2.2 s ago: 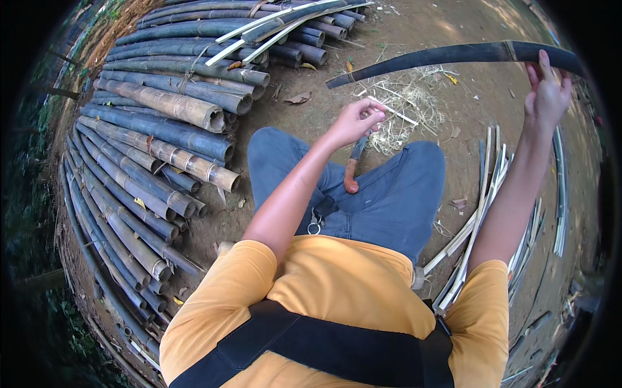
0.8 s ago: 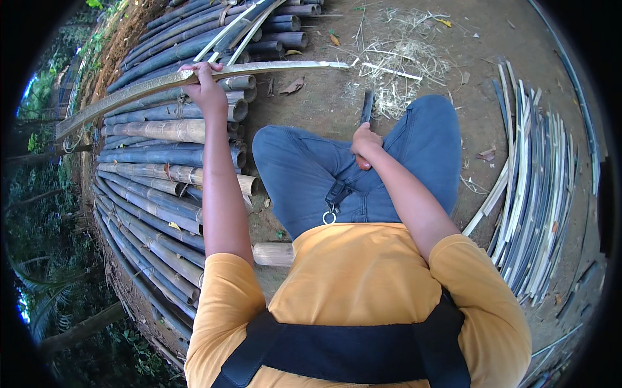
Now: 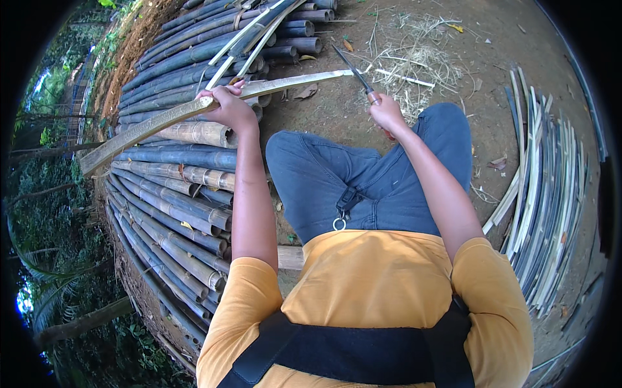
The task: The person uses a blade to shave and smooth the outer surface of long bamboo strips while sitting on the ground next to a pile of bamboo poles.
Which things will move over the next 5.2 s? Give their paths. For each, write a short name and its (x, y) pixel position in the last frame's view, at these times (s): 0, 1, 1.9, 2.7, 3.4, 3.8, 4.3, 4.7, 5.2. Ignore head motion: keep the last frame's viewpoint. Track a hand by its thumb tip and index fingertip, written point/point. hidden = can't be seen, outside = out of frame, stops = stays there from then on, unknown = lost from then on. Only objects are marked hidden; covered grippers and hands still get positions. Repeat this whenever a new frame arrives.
long split bamboo strip: (248, 90) (244, 74) (240, 77) (237, 82) (244, 66) (264, 58) (262, 59) (253, 66) (253, 66)
machete with wooden handle: (366, 86) (342, 87) (347, 82) (344, 86) (353, 83) (366, 85) (367, 87) (344, 86) (367, 89)
left hand: (219, 87)/(211, 93) (206, 70)/(202, 75) (207, 73)/(202, 78) (204, 77)/(199, 84) (213, 55)/(206, 61) (234, 41)/(229, 45) (230, 44)/(224, 48) (224, 52)/(217, 57) (220, 53)/(213, 58)
right hand: (369, 106)/(373, 111) (360, 101)/(363, 102) (359, 101)/(362, 97) (364, 104)/(366, 101) (370, 101)/(376, 101) (375, 108)/(378, 110) (375, 108)/(379, 108) (363, 107)/(368, 105) (378, 108)/(380, 107)

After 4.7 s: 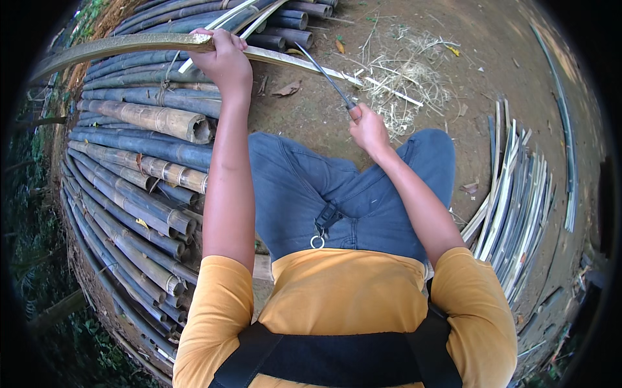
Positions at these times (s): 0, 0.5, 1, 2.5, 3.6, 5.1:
long split bamboo strip: (253, 53) (252, 53) (248, 55) (243, 72) (214, 92) (179, 128)
machete with wooden handle: (342, 94) (361, 100) (342, 100) (364, 98) (350, 108) (342, 109)
left hand: (222, 29)/(212, 33) (216, 29)/(206, 33) (213, 31)/(204, 35) (203, 56)/(191, 61) (165, 80)/(150, 89) (140, 123)/(131, 136)
right hand: (354, 117)/(358, 116) (365, 119)/(367, 118) (359, 121)/(363, 119) (371, 112)/(374, 115) (356, 121)/(359, 128) (355, 118)/(359, 120)

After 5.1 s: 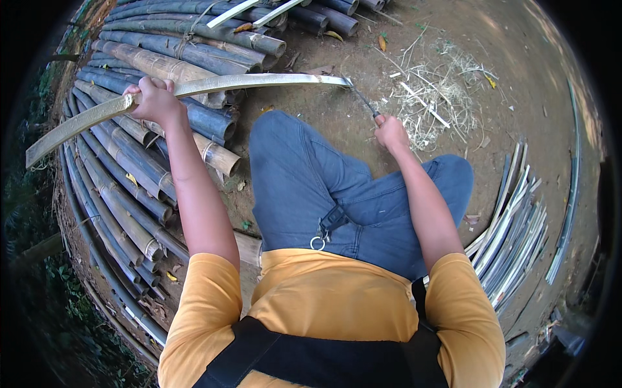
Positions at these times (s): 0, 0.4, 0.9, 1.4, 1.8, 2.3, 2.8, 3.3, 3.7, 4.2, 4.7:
long split bamboo strip: (192, 87) (193, 87) (193, 80) (194, 73) (224, 61) (269, 24) (253, 38) (244, 51) (245, 53) (239, 40) (258, 11)
machete with wooden handle: (369, 107) (374, 111) (373, 110) (361, 102) (368, 110) (378, 108) (378, 112) (361, 111) (368, 119) (362, 119) (359, 102)
left hand: (150, 74)/(136, 86) (151, 77)/(136, 90) (151, 67)/(138, 79) (157, 53)/(143, 66) (175, 32)/(168, 43) outside outside/(186, 3) (198, 13)/(179, 24) (201, 13)/(186, 22) (213, 19)/(185, 11) outside
right hand: (380, 120)/(383, 122) (382, 124)/(385, 126) (380, 125)/(384, 126) (372, 120)/(375, 122) (378, 127)/(381, 134) (385, 130)/(387, 134) (383, 130)/(382, 132) (368, 132)/(371, 135) (374, 142)/(378, 143) (365, 144)/(368, 143) (360, 122)/(363, 121)

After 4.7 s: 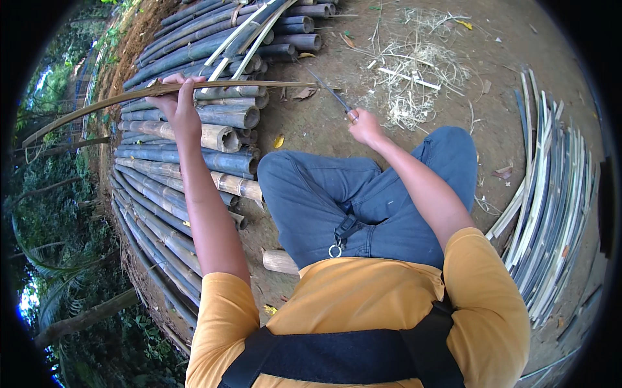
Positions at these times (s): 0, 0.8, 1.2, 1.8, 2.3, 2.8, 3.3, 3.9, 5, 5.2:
long split bamboo strip: (208, 84) (225, 79) (220, 80) (211, 94) (210, 99) (211, 101) (200, 113) (205, 98) (240, 95) (244, 90)
machete with wooden handle: (342, 104) (341, 104) (342, 107) (345, 112) (341, 111) (358, 111) (370, 90) (374, 94) (347, 105) (356, 106)
left hand: (188, 80)/(166, 80) (172, 70)/(152, 80) (165, 69)/(145, 83) (160, 90)/(149, 95) (160, 100)/(145, 105) (165, 102)/(152, 108) (179, 106)/(168, 105) (195, 96)/(175, 81) (201, 79)/(207, 79) (205, 74)/(210, 75)
right hand: (351, 121)/(354, 119) (348, 119)/(351, 118) (351, 121)/(353, 122) (358, 125)/(361, 126) (352, 126)/(356, 128) (361, 122)/(365, 126) (380, 113)/(385, 114) (381, 117)/(385, 116) (362, 128)/(365, 128) (365, 124)/(369, 123)

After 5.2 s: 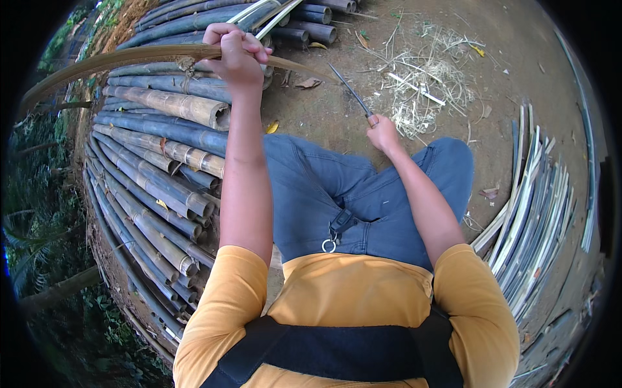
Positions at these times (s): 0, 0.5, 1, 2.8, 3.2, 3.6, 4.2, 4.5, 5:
long split bamboo strip: (272, 61) (264, 68) (244, 76) (230, 83) (224, 85) (227, 82) stops
left hand: (233, 33)/(239, 35) (227, 42)/(236, 46) (200, 59)/(210, 59) (173, 78)/(184, 79) (174, 77)/(185, 81) (180, 75)/(190, 75) (182, 73)/(191, 73) (182, 75)/(185, 74) (181, 72)/(184, 72)
right hand: (368, 124)/(371, 125) (368, 125)/(369, 126) (362, 128)/(364, 127) (356, 121)/(357, 124) (357, 122)/(358, 125) (360, 121)/(361, 122) (363, 121)/(364, 123) stops

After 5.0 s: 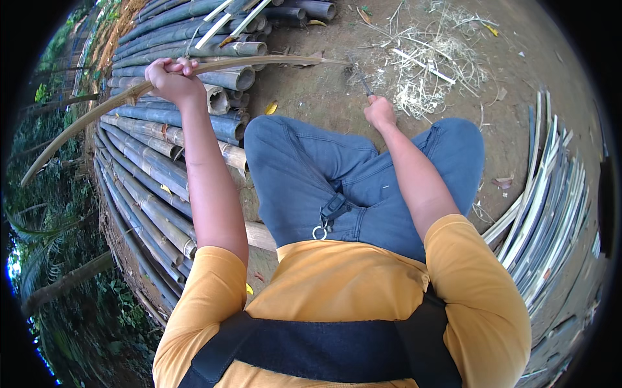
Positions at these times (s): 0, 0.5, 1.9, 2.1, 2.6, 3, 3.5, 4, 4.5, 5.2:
long split bamboo strip: (208, 67) (208, 72) (205, 71) (203, 77) (203, 76) (205, 73) (206, 70) (206, 73) (208, 75) (224, 60)
machete with wooden handle: (366, 86) (352, 86) (337, 82) (329, 81) (330, 81) (349, 83) (355, 87) (357, 85) (325, 68) (342, 74)
left hand: (161, 67)/(164, 66) (161, 70)/(164, 64) (161, 70)/(151, 61) (160, 75)/(151, 68) (161, 73)/(155, 66) (162, 67)/(156, 59) (163, 67)/(157, 59) (163, 72)/(159, 64) (163, 69)/(167, 72) (188, 44)/(195, 45)
right hand: (365, 99)/(369, 103) (358, 101)/(363, 104) (347, 99)/(350, 98) (340, 97)/(343, 98) (347, 96)/(349, 98) (355, 97)/(358, 100) (359, 98)/(362, 102) (358, 98)/(361, 100) (336, 93)/(340, 89) (356, 102)/(360, 98)

